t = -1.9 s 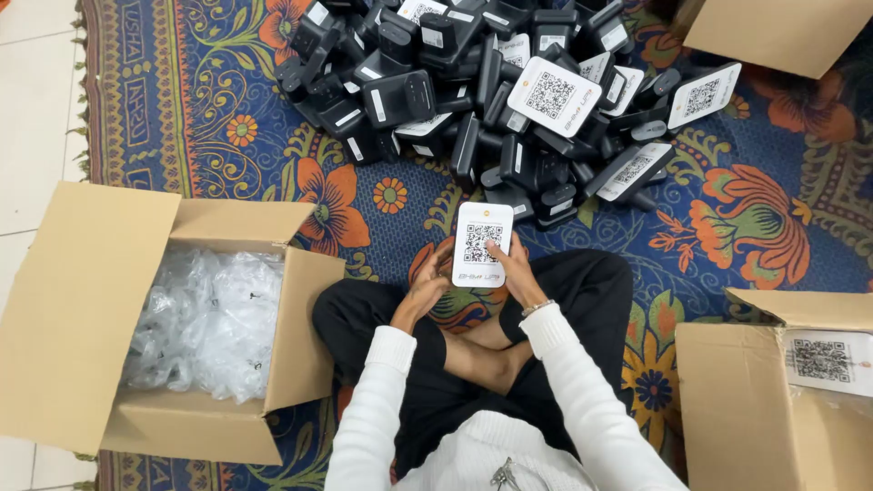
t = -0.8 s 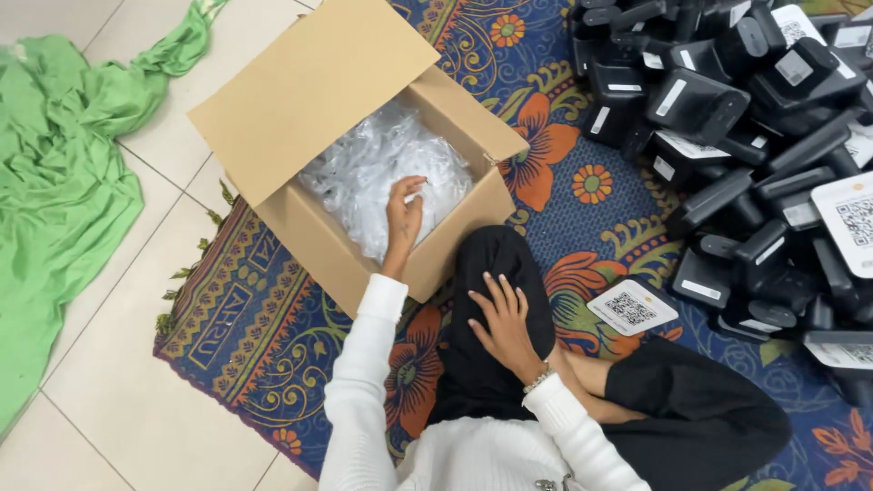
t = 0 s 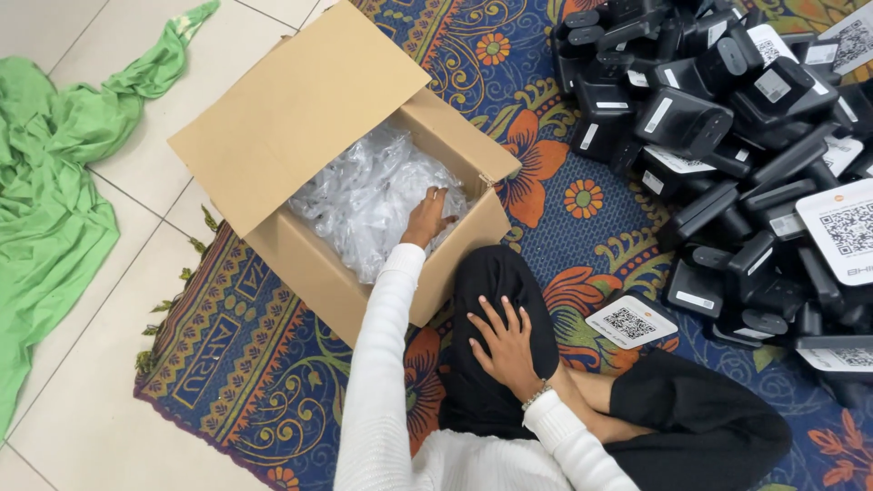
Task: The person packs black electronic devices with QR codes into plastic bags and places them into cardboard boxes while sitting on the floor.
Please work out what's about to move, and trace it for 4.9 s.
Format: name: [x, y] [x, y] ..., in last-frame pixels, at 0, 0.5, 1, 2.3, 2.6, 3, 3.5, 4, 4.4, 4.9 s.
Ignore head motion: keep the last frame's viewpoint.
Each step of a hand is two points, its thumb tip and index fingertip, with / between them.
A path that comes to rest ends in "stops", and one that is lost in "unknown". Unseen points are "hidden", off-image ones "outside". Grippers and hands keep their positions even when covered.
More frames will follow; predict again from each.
clear plastic bag: [426, 191] [422, 180] [513, 232] [562, 325] [552, 328] [581, 353] [592, 375] [579, 358] [575, 345] [582, 342]
left hand: [453, 217]/[447, 189] [430, 190]/[428, 187] [486, 225]/[506, 217] [656, 325]/[657, 309] [647, 301]/[641, 293] [604, 263]/[600, 261] [609, 289]/[599, 293] [601, 278]/[597, 280] [587, 268]/[583, 268] [596, 278]/[590, 275]
right hand: [472, 341]/[470, 314] [476, 341]/[474, 315] [518, 330]/[558, 276] [670, 333]/[666, 318] [639, 342]/[652, 313] [633, 370]/[647, 333] [657, 381]/[676, 354] [636, 385]/[640, 360] [661, 360]/[653, 355] [671, 362]/[662, 359]

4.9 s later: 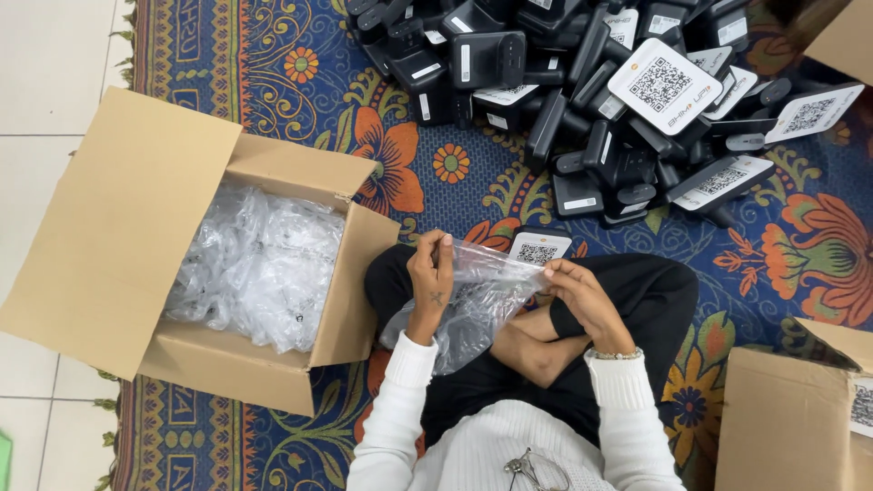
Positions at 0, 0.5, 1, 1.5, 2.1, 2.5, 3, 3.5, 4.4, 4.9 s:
clear plastic bag: [471, 297] [500, 284] [515, 251] [574, 224] [580, 250] [586, 260] [596, 301] [601, 307] [612, 311] [619, 307]
left hand: [448, 239]/[445, 238] [487, 219]/[471, 206] [606, 191]/[593, 193] [610, 110]/[599, 121] [554, 136]/[543, 143] [506, 172]/[502, 177] [544, 229]/[541, 235] [544, 230]/[541, 234] [544, 246]/[539, 245] [550, 252]/[560, 241]
right hand: [547, 273]/[541, 274] [575, 240]/[573, 234] [621, 211]/[628, 190] [555, 339]/[609, 301] [627, 269]/[660, 255] [681, 260]/[681, 255] [668, 291]/[675, 272] [681, 299]/[682, 295] [705, 300]/[705, 293] [708, 288]/[709, 282]

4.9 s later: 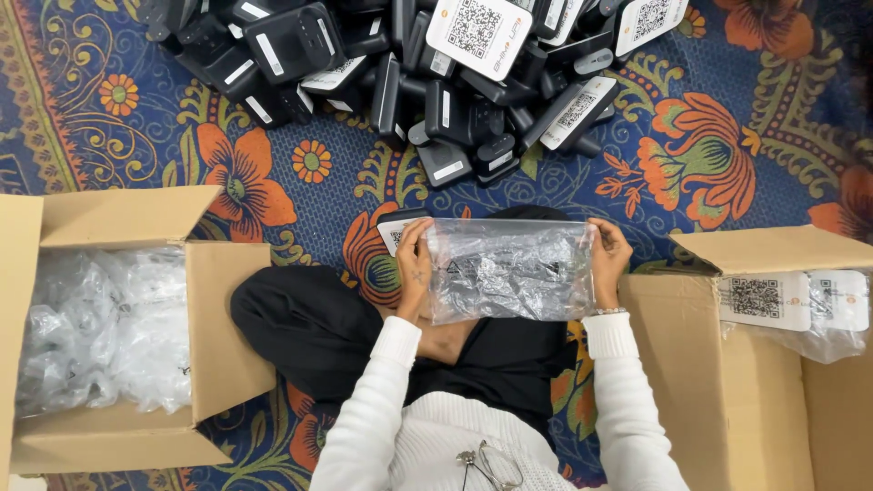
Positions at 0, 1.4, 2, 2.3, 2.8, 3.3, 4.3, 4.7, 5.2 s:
clear plastic bag: [510, 270] [387, 270] [301, 295] [325, 266] [306, 283] [304, 275] [320, 257] [354, 257] [339, 267]
left hand: [426, 236]/[432, 222] [382, 213]/[386, 197] [287, 259]/[260, 248] [268, 298]/[256, 294] [251, 336]/[219, 313] [236, 332]/[230, 314] [227, 307]/[229, 310] [260, 278]/[254, 279] [292, 272]/[289, 258]
right hand: [592, 226]/[592, 219] [431, 365]/[434, 354] [364, 314]/[357, 302] [397, 225]/[396, 229] [386, 250]/[389, 245] [406, 253]/[409, 250] [423, 256]/[429, 254] [447, 262]/[458, 256] [431, 268]/[444, 261]

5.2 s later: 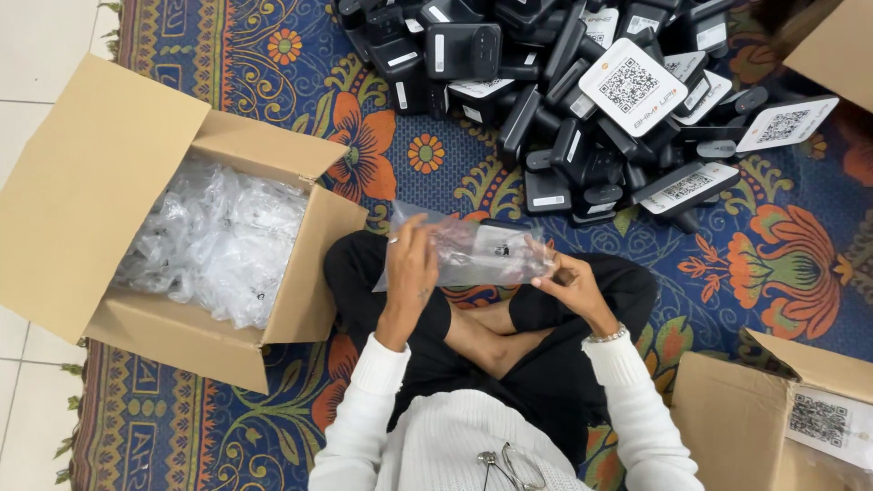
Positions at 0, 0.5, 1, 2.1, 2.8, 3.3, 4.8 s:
black device with white QR code face: [499, 245] [499, 245] [499, 245] [523, 261] [544, 270] [583, 261] [562, 276]
clear plastic bag: [464, 251] [430, 269] [418, 251] [364, 207] [410, 187] [473, 186] [470, 242]
left hand: [430, 239]/[433, 227] [519, 256]/[522, 251] [502, 249]/[504, 243] [458, 191]/[455, 185] [482, 206]/[483, 163] [501, 233]/[523, 184] [527, 281]/[558, 240]
right hand: [538, 282]/[553, 280] [517, 289]/[530, 286] [519, 264]/[520, 258] [528, 252]/[545, 232] [564, 262]/[577, 249] [616, 252]/[597, 242] [594, 265]/[573, 257]

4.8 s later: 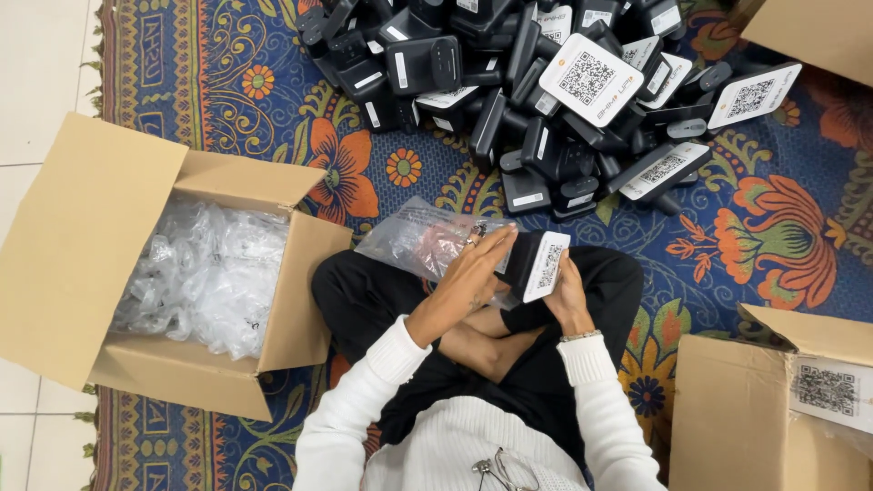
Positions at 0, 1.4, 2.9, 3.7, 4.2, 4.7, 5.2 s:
black device with white QR code face: [536, 266] [499, 248] [500, 234] [474, 231] [480, 240] [482, 233] [486, 245]
clear plastic bag: [430, 243] [502, 260] [497, 257] [472, 249] [477, 250] [483, 231] [486, 240]
left hand: [491, 274]/[513, 230] [544, 333]/[568, 309] [482, 329]/[488, 316] [453, 266]/[454, 253] [457, 274]/[469, 265] [436, 249]/[436, 240] [463, 239]/[458, 233]
right hand: [566, 251]/[546, 245] [535, 289]/[524, 277] [506, 263]/[515, 251] [481, 240]/[483, 230] [500, 275]/[504, 243] [529, 247]/[534, 234] [524, 244]/[530, 239]

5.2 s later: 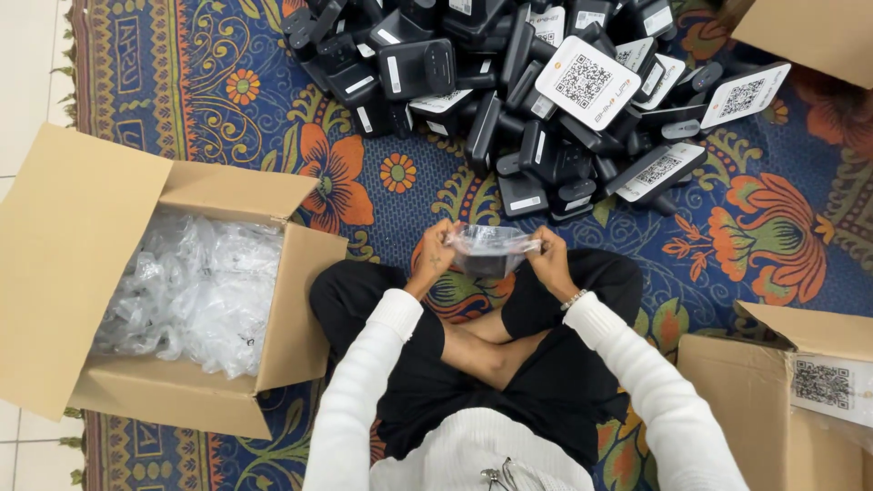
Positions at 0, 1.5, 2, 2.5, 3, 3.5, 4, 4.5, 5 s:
black device with white QR code face: [487, 252] [690, 251] outside [785, 390] [789, 378] [854, 416] stops
clear plastic bag: [487, 248] [702, 255] outside [788, 398] [789, 385] [860, 421] stops
black device with white QR code face: [416, 68] [416, 68] [416, 68] [416, 68] [416, 68] [416, 68] [416, 68] [458, 101] [494, 219]
left hand: [462, 246]/[457, 240] [647, 282]/[620, 227] [755, 450]/[814, 439] [760, 427]/[785, 416] [725, 408]/[782, 393] [498, 243]/[508, 232] [453, 107]/[433, 80] [458, 104]/[439, 90] [473, 254]/[476, 225]
right hand: [523, 249]/[529, 245] [692, 296]/[765, 295] outside [793, 385]/[817, 377] [775, 382]/[832, 370] [652, 267]/[666, 255] [435, 296]/[460, 246] [436, 292]/[456, 243] [511, 226]/[504, 214]

